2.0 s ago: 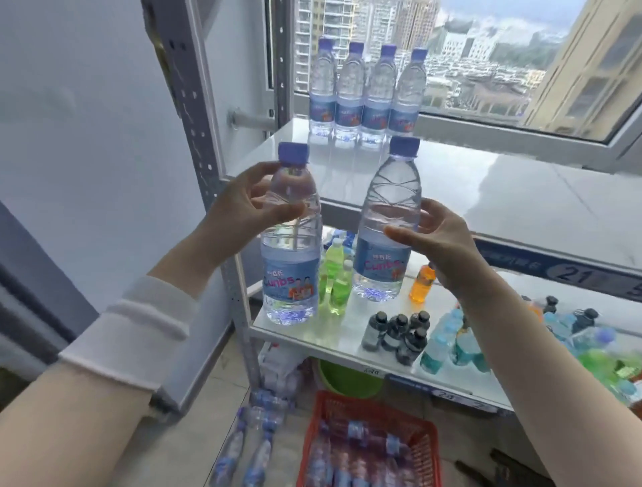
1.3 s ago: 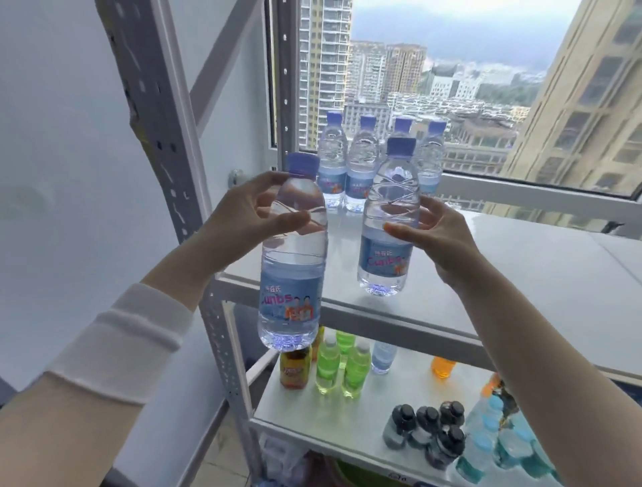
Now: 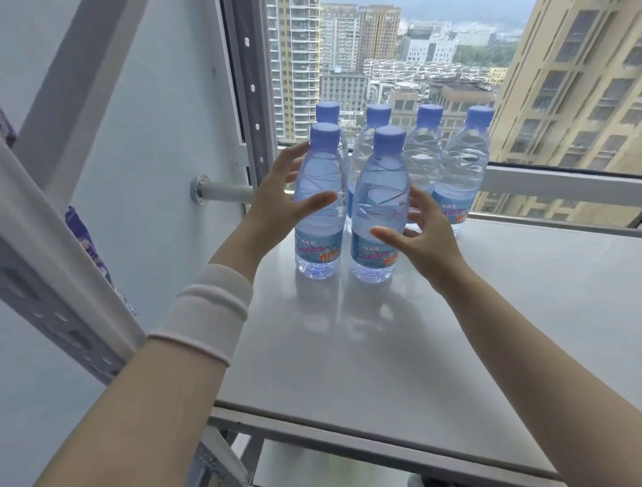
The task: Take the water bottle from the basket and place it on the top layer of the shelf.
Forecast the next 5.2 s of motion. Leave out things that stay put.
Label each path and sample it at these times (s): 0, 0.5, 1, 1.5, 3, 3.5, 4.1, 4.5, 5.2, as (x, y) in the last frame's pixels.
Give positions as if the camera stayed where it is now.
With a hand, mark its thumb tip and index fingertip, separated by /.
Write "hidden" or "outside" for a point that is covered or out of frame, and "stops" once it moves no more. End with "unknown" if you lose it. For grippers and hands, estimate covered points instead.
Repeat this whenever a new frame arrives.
clear water bottle with blue cap: (321, 204) (321, 202) (326, 193) (328, 190) (318, 197) (318, 197) (318, 197) hidden hidden
clear water bottle with blue cap: (380, 206) (379, 205) (378, 196) (379, 192) (366, 202) (366, 202) (366, 202) hidden hidden
left hand: (345, 190)/(319, 142) (333, 251)/(303, 215) (337, 242)/(308, 210) (347, 237)/(308, 210) (328, 240)/(304, 210) (490, 484)/(450, 404) outside outside outside
right hand: (371, 228)/(395, 182) (380, 252)/(400, 223) (377, 239)/(398, 215) (373, 235)/(398, 213) (393, 254)/(413, 228) outside/(577, 439) outside outside outside

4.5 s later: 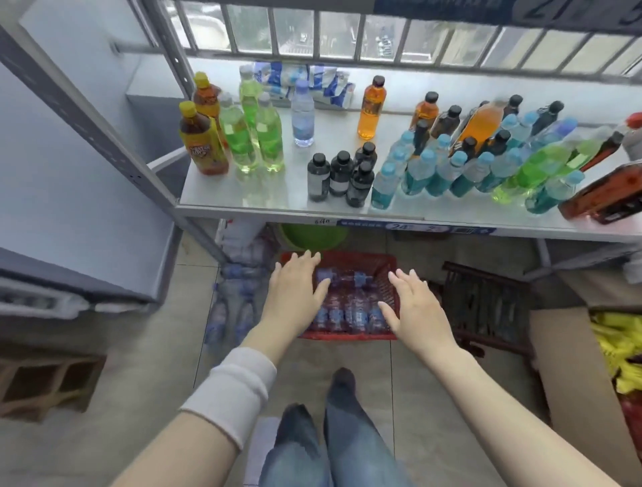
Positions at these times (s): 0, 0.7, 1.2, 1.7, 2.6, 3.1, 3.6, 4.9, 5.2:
clear water bottle with blue cap: hidden (302, 297) (299, 297) (298, 298) (298, 299) (305, 302) (328, 285) (148, 50) outside
clear water bottle with blue cap: hidden (359, 307) (359, 307) (356, 304) (349, 306) (349, 309) (352, 294) outside outside
left hand: (326, 276)/(317, 248) (314, 315)/(305, 311) (306, 312)/(292, 309) (305, 316)/(289, 307) (306, 315)/(288, 308) (311, 312)/(305, 312) (328, 305)/(328, 300) (139, 138)/(178, 99) outside
right hand: (382, 306)/(393, 277) (358, 314)/(369, 312) (359, 313)/(368, 309) (344, 311)/(369, 300) (343, 311)/(361, 301) (341, 313)/(356, 306) (347, 301)/(347, 298) outside outside

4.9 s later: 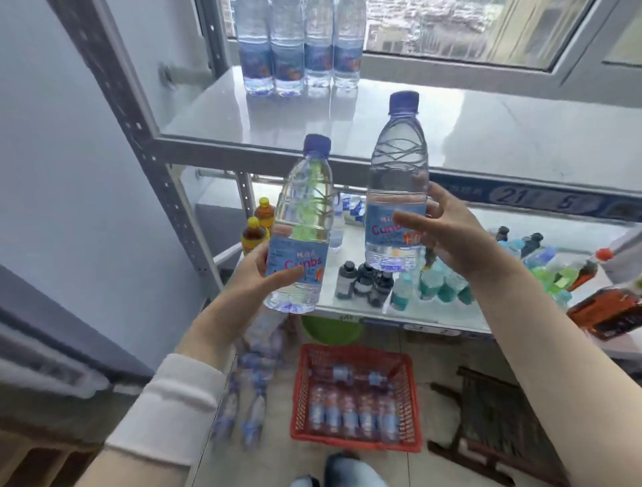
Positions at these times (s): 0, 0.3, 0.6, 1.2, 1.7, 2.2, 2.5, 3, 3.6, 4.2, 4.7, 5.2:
clear water bottle with blue cap: (302, 226) (319, 149) (339, 112) (323, 68) (326, 65) (327, 58) (323, 60) (326, 52) (326, 48) (323, 45) stops
clear water bottle with blue cap: (397, 185) (430, 105) (445, 59) (399, 33) (385, 38) (378, 40) (375, 42) (372, 41) (369, 42) (369, 46) (361, 42) (356, 42)
left hand: (311, 276)/(304, 244) (339, 193)/(320, 168) (352, 160)/(340, 135) (332, 98)/(326, 84) (334, 90)/(319, 77) (336, 84)/(316, 63) (329, 94)/(310, 66) (328, 87)/(309, 70) (329, 88)/(306, 71) (325, 85)/(303, 74) (321, 88)/(303, 73) (328, 84)/(310, 71)
right hand: (398, 223)/(393, 188) (428, 143)/(425, 111) (454, 90)/(439, 66) (389, 61)/(401, 36) (374, 55)/(388, 44) (370, 54)/(382, 46) (361, 66)/(378, 47) (363, 56)/(377, 48) (356, 64)/(374, 44) (358, 73)/(378, 44) (353, 71)/(372, 54) (351, 71)/(369, 53)

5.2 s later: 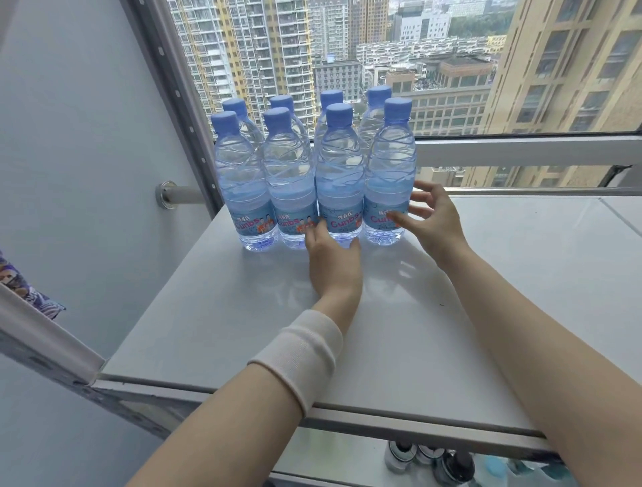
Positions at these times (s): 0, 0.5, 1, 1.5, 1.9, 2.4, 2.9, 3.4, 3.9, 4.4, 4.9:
left hand: (353, 235)/(326, 217) (360, 242)/(330, 215) (361, 256)/(330, 222) (443, 453)/(406, 379) outside outside outside outside outside outside outside
right hand: (386, 214)/(408, 184) (385, 215)/(408, 184) (394, 226)/(425, 194) (531, 451)/(548, 376) outside outside outside outside outside outside outside

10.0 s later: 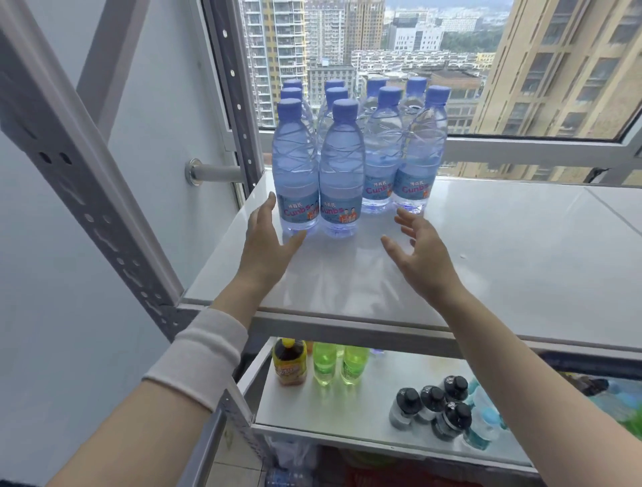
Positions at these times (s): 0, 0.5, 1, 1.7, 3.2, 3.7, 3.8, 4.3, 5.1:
left hand: (303, 230)/(271, 193) (428, 419)/(389, 357) outside outside outside outside outside outside outside/(611, 382)
right hand: (381, 240)/(396, 209) (532, 421)/(537, 363) outside outside outside outside outside outside outside

